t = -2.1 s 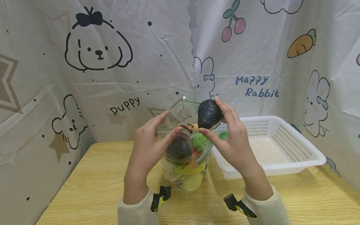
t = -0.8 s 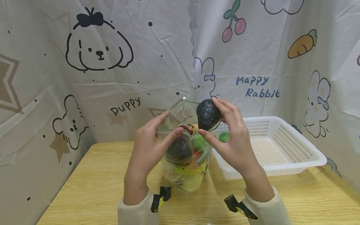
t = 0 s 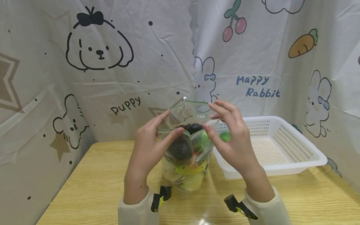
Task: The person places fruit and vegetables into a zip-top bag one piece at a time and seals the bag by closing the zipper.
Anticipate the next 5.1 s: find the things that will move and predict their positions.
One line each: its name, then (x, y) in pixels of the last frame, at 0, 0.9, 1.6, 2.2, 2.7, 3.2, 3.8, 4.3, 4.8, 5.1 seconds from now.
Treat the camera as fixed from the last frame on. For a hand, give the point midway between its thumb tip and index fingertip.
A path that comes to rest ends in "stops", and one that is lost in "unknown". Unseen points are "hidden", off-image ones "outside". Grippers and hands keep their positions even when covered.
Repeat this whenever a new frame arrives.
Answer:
green lime: (226, 137) (226, 137) (226, 137) (226, 137) (226, 137) (225, 140) (225, 141) (224, 121) (221, 88) (210, 85)
left hand: (173, 120) (165, 115) stops
right hand: (203, 117) (207, 128) (219, 119) (219, 127) (216, 127) unknown

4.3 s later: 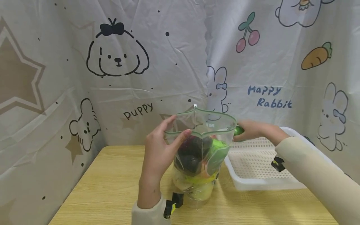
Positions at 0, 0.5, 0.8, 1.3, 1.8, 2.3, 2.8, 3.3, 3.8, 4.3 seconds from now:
clear zip-top bag: (198, 156) (198, 157) (198, 157) (198, 157) (198, 157) (198, 157) (198, 157) (196, 158) (198, 162) (199, 170)
dark avocado: (202, 145) (202, 145) (202, 145) (202, 145) (202, 145) (202, 145) (202, 145) (205, 147) (208, 148) (204, 163)
green lime: (237, 130) (238, 99) (229, 95) (204, 113) (199, 116) (185, 129) (185, 129) (187, 130) (193, 137) (185, 157)
left hand: (180, 123) (181, 123) (181, 123) (180, 124) (180, 124) (181, 124) (178, 122) (168, 119) (181, 120) (157, 123)
right hand: (225, 133) (228, 100) (219, 96) (195, 113) (190, 116) (192, 115) (215, 115) (196, 150) (224, 130) (229, 147)

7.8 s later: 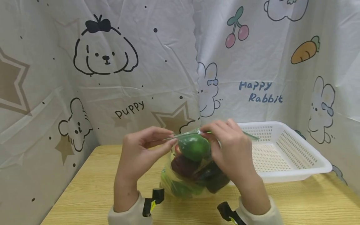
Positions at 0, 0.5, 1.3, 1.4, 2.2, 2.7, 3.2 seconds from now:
clear zip-top bag: (196, 164) (192, 162) (185, 158) (184, 158) (179, 158) (177, 153) (181, 161)
dark avocado: hidden (205, 156) (193, 153) (192, 153) (188, 153) (185, 145) (187, 138)
green lime: (194, 147) (186, 143) (166, 139) (165, 138) (162, 137) (159, 131) hidden
left hand: (169, 139) (160, 129) (141, 125) (139, 125) (136, 134) (168, 154) (162, 145)
right hand: (199, 131) (205, 130) (228, 122) (228, 121) (205, 151) (189, 150) (189, 142)

